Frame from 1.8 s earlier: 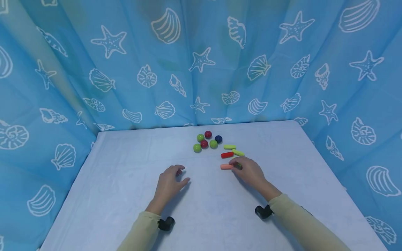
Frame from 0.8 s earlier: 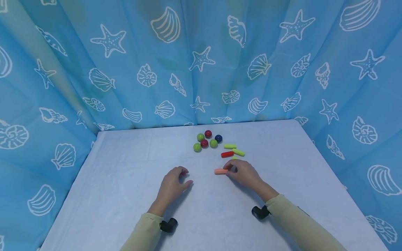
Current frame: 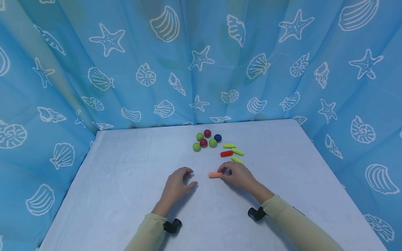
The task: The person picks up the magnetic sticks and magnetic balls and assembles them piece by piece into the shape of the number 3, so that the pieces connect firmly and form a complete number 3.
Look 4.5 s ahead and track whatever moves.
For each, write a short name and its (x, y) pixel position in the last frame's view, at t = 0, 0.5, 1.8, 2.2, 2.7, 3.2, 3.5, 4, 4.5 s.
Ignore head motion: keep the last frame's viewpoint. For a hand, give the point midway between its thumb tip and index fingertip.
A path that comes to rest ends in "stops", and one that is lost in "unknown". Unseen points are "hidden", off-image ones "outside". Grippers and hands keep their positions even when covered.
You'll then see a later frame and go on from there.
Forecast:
orange magnetic stick: (215, 175) (212, 177) (206, 180) stops
right hand: (221, 173) (219, 175) (212, 178) (213, 178) (213, 172) (216, 162) (216, 158) (217, 149) (217, 144)

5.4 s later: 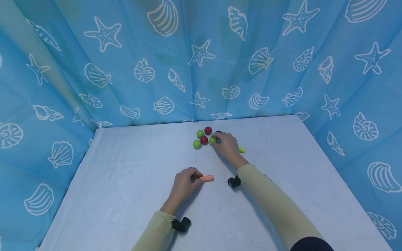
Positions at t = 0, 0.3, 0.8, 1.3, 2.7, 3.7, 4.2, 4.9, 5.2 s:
green magnetic ball: (213, 141) (212, 142) (212, 146) (213, 149) (214, 162) (216, 171) (217, 174) stops
right hand: (214, 140) (214, 141) (214, 145) (214, 147) (216, 161) (219, 169) (219, 172) stops

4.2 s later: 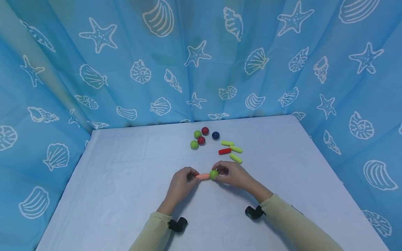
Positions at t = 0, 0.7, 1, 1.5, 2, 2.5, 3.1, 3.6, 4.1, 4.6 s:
left hand: (202, 175) (202, 175) (202, 174) (198, 168) (194, 163) (192, 155) (193, 150) (194, 147) (197, 144) (198, 143)

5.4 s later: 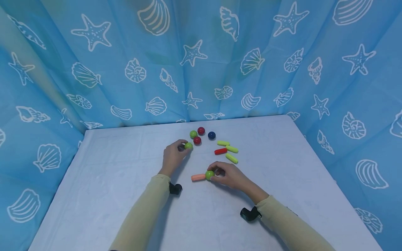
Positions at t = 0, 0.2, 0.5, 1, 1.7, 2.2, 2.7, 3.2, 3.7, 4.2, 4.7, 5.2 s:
green magnetic ball: (188, 146) (188, 147) (187, 149) (187, 151) (187, 157) (186, 161) (186, 164) (186, 169) (186, 173) (186, 175) stops
left hand: (193, 145) (192, 146) (191, 148) (191, 150) (190, 155) (190, 159) (189, 163) (189, 166) (189, 171) (190, 173) stops

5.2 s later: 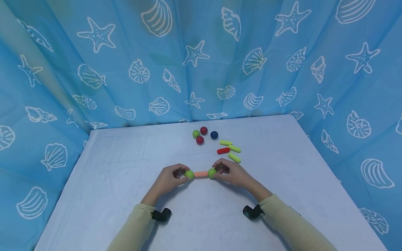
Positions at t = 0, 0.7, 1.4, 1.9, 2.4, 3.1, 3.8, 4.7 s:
left hand: (193, 173) (193, 170) (201, 167) (210, 168) (213, 168) stops
right hand: (216, 170) (216, 170) (216, 169) (216, 169) (216, 169) (216, 169) (217, 169) (226, 163)

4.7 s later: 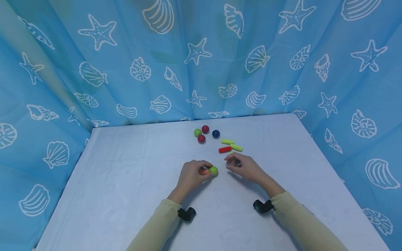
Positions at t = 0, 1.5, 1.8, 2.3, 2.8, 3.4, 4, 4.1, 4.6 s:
yellow magnetic stick: hidden (235, 156) (233, 157) (228, 159) (224, 160) (219, 160) stops
right hand: (228, 162) (236, 155) (233, 156) (229, 157) (224, 158) (220, 158) stops

